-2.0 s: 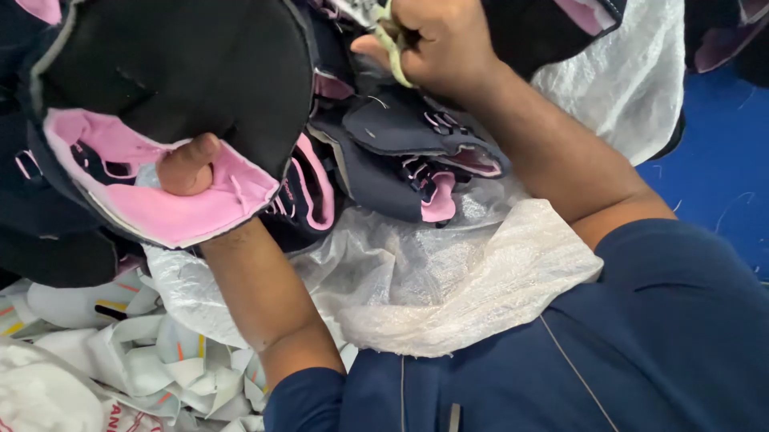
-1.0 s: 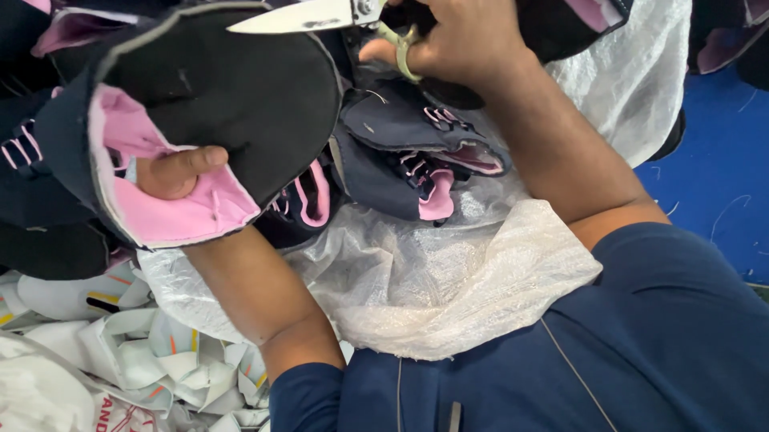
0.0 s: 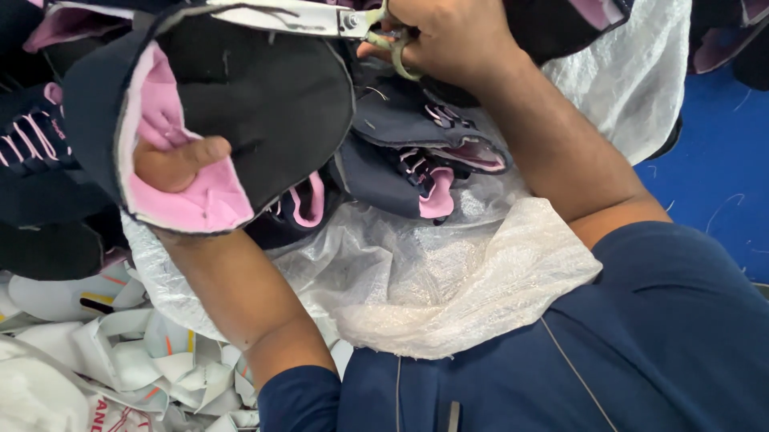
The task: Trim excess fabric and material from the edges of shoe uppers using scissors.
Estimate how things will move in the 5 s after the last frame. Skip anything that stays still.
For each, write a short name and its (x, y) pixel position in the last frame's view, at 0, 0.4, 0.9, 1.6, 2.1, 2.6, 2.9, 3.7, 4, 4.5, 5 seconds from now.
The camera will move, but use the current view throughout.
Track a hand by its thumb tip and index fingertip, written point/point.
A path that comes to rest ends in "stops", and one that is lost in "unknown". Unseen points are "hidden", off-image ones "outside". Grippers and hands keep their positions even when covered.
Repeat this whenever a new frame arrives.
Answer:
scissors with pale green handles: (346, 23) (330, 37) (332, 40) (327, 41) (325, 36) (347, 16) (336, 26) outside outside outside outside
navy shoe upper with pink lining: (210, 118) (193, 141) (202, 150) (212, 139) (198, 133) (109, 54) (54, 46) (83, 27) outside outside outside
left hand: (241, 155)/(170, 53) (203, 124)/(169, 48) (133, 111)/(153, 54) (111, 96)/(168, 55) (104, 81)/(164, 51) (86, 55)/(149, 31) (72, 59)/(147, 28) (174, 46)/(213, 32) (183, 60)/(179, 29) (33, 98)/(44, 73) (34, 94)/outside
right hand: (372, 55)/(405, 28) (361, 61)/(393, 34) (357, 82)/(396, 37) (355, 65)/(393, 40) (351, 74)/(385, 44) (356, 57)/(385, 36) (356, 68)/(387, 48) (385, 71)/(380, 57) (368, 64)/(386, 61) (357, 43)/(367, 49) (355, 29)/(370, 52)

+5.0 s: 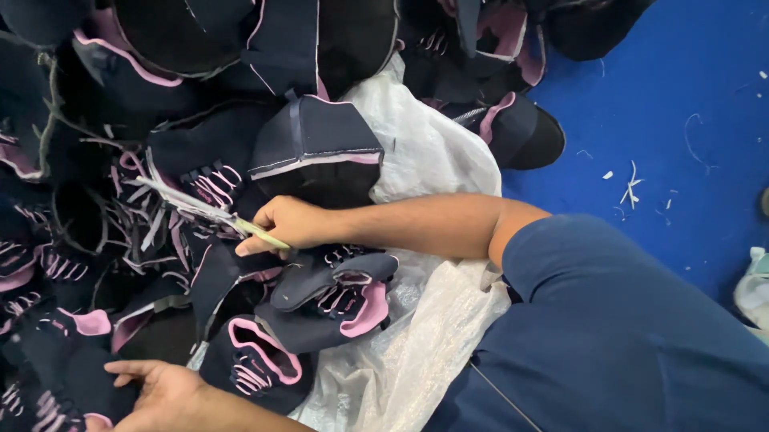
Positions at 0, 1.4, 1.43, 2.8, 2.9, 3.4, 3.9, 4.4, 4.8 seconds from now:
scissors with pale green handles: (222, 217) (231, 240) (231, 239) (238, 243) (236, 243) (239, 244) (241, 250) (235, 219) (231, 204)
navy shoe upper with pink lining: hidden (9, 389) (9, 389) (41, 372) (35, 376) (132, 298) (120, 291) (108, 291) (155, 267)
left hand: (105, 400)/(86, 421) (75, 323)/(68, 325) (71, 328)/(68, 331) (49, 356)/(76, 329) (56, 360)/(60, 347) (126, 348)/(101, 352) (154, 306)/(139, 310) (159, 301)/(145, 288) (170, 290)/(175, 280)
right hand: (241, 254)/(266, 253) (252, 270)/(270, 258) (252, 269)/(268, 258) (258, 269)/(275, 260) (257, 269)/(274, 260) (252, 276)/(263, 259) (259, 275)/(272, 258) (251, 256)/(260, 251) (249, 252)/(246, 243)

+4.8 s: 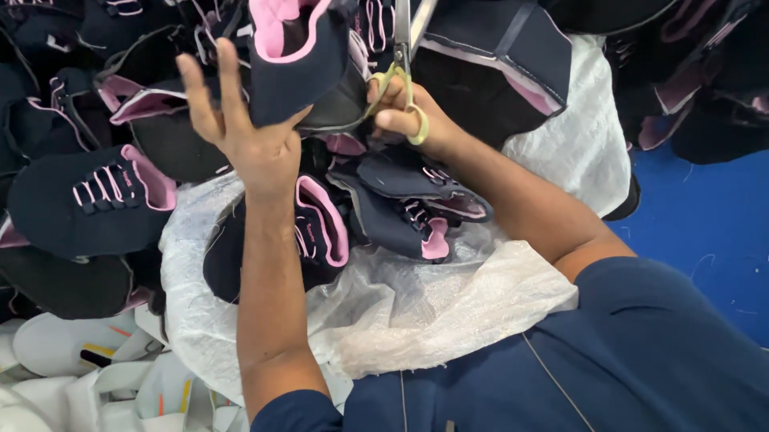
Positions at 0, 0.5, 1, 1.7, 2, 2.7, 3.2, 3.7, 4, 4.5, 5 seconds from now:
scissors with pale green handles: (401, 54) (389, 63) (414, 50) (397, 67) (397, 63) (395, 59) (429, 41) (407, 51) (402, 52) (394, 57) (385, 50)
navy shoe upper with pink lining: (306, 60) (302, 61) (316, 66) (286, 88) (290, 88) (261, 84) (314, 106) (179, 68) (179, 68) (150, 95) (112, 94)
thin pink fabric strip: hidden hidden hidden hidden hidden hidden hidden (365, 109) (357, 123) stops
left hand: (294, 95)/(309, 88) (336, 119)/(313, 85) (236, 127)/(254, 118) (201, 95)/(230, 65) (187, 89)/(234, 97) (153, 101)/(186, 91) (229, 92)/(270, 86) (156, 102)/(170, 62) (175, 93)/(170, 75) (155, 104)/(152, 94) (137, 97)/(132, 92)
right hand: (383, 114)/(379, 103) (363, 116)/(372, 108) (373, 103)/(386, 96) (366, 116)/(379, 111) (367, 116)/(380, 110) (370, 108)/(377, 109) (392, 100)/(388, 80) (372, 103)/(383, 102) (372, 99)/(378, 99) (370, 100)/(373, 104) (362, 99)/(363, 106)

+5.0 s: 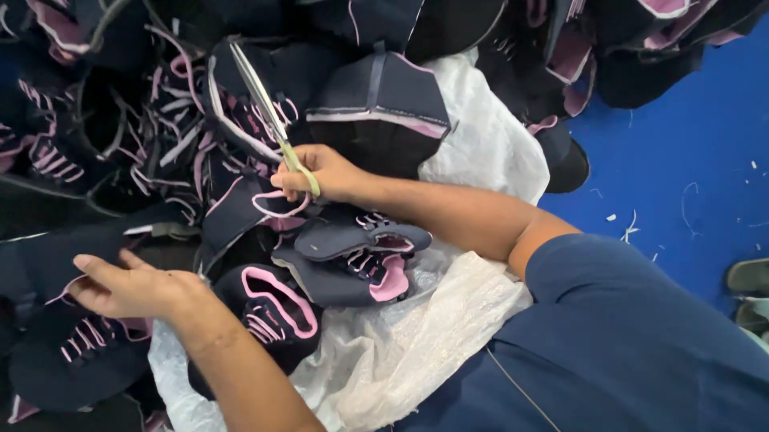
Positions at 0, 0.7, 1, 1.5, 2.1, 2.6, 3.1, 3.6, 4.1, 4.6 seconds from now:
scissors with pale green handles: (279, 132) (267, 133) (274, 154) (273, 156) (274, 148) (328, 193) (333, 195) (328, 162) (321, 151) (315, 141)
navy shoe upper with pink lining: (162, 250) (162, 250) (162, 250) (136, 265) (46, 298) (236, 165) (263, 154) (229, 160) (222, 176) (223, 174)
thin pink fabric strip: (276, 205) (272, 198) (286, 207) (300, 214) (297, 208) (291, 222) (289, 222) (287, 218) (300, 214) (295, 217)
left hand: (75, 259)/(73, 254) (208, 112)/(174, 80) (66, 243)/(44, 249) (151, 241)/(129, 216) (136, 232)/(87, 236) (248, 195)/(188, 161) (277, 208)/(216, 153) (270, 200)/(163, 176) (234, 223)/(150, 177) (253, 201)/(164, 176)
right hand: (274, 181)/(281, 184) (275, 185)/(276, 186) (282, 196)/(291, 198) (282, 195)/(290, 196) (284, 192)/(292, 191) (307, 215)/(274, 173) (308, 217)/(267, 178) (290, 158)/(283, 158) (292, 162)/(300, 173) (289, 156)/(289, 166)

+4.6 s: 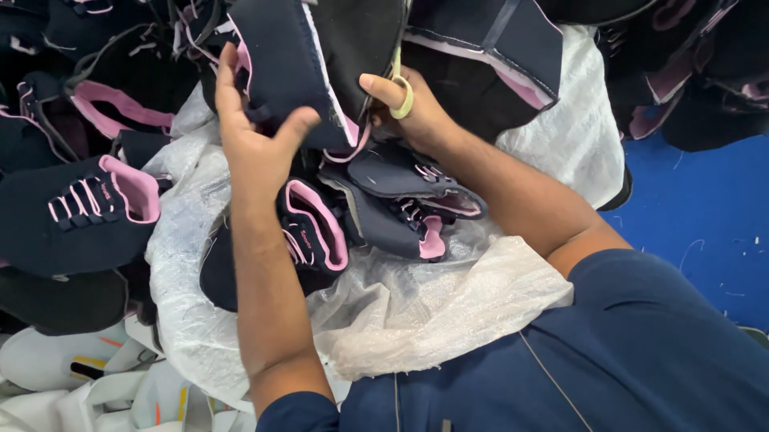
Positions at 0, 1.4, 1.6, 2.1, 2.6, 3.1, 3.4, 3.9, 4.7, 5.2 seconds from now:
scissors with pale green handles: (398, 72) (391, 70) (390, 71) (389, 69) (369, 49) (324, 112) (325, 113) (337, 108) stops
navy shoe upper with pink lining: (315, 70) (314, 75) (322, 76) (313, 75) (217, 85) (167, 85) (207, 83) (189, 85) (225, 80) (235, 84)
left hand: (314, 116)/(226, 52) (353, 136)/(303, 99) (359, 139)/(321, 105) (359, 137)/(320, 93) (259, 102)/(225, 82) (198, 101)/(163, 75) (231, 105)/(213, 80) (215, 103)/(197, 85) (275, 108)/(260, 93) (290, 112)/(276, 96)
right hand: (366, 79)/(357, 91) (364, 80)/(360, 94) (362, 79)/(359, 94) (364, 80)/(358, 92) (351, 93)/(353, 98) (342, 170)/(355, 120) (347, 170)/(363, 125) (345, 165)/(363, 126) (350, 164)/(363, 133) (347, 158)/(367, 142)

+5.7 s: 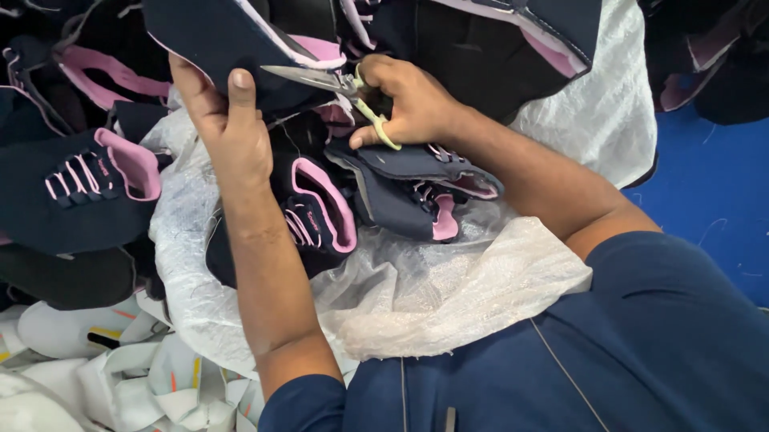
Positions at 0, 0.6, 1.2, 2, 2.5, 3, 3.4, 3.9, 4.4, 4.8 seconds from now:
scissors with pale green handles: (342, 84) (350, 80) (357, 76) (343, 90) (352, 77) (348, 87) (350, 86) (352, 82) (344, 94) (347, 89)
navy shoe upper with pink lining: (240, 50) (257, 51) (269, 51) (227, 53) (247, 48) (244, 49) (229, 44) (278, 55) (228, 56) (250, 56)
left hand: (243, 76)/(195, 36) (272, 80)/(219, 40) (298, 81)/(266, 48) (240, 82)/(208, 60) (271, 76)/(246, 45) (263, 81)/(240, 52) (255, 77)/(235, 53) (293, 100)/(279, 62) (222, 80)/(229, 80) (262, 75)/(261, 77)
right hand: (356, 149)/(373, 96) (356, 145)/(381, 97) (359, 144)/(370, 101) (355, 149)/(372, 109) (356, 134)/(376, 114) (354, 141)/(385, 107) (364, 150)/(370, 118) (352, 132)/(384, 110) (357, 159)/(367, 108) (356, 153)/(373, 110)

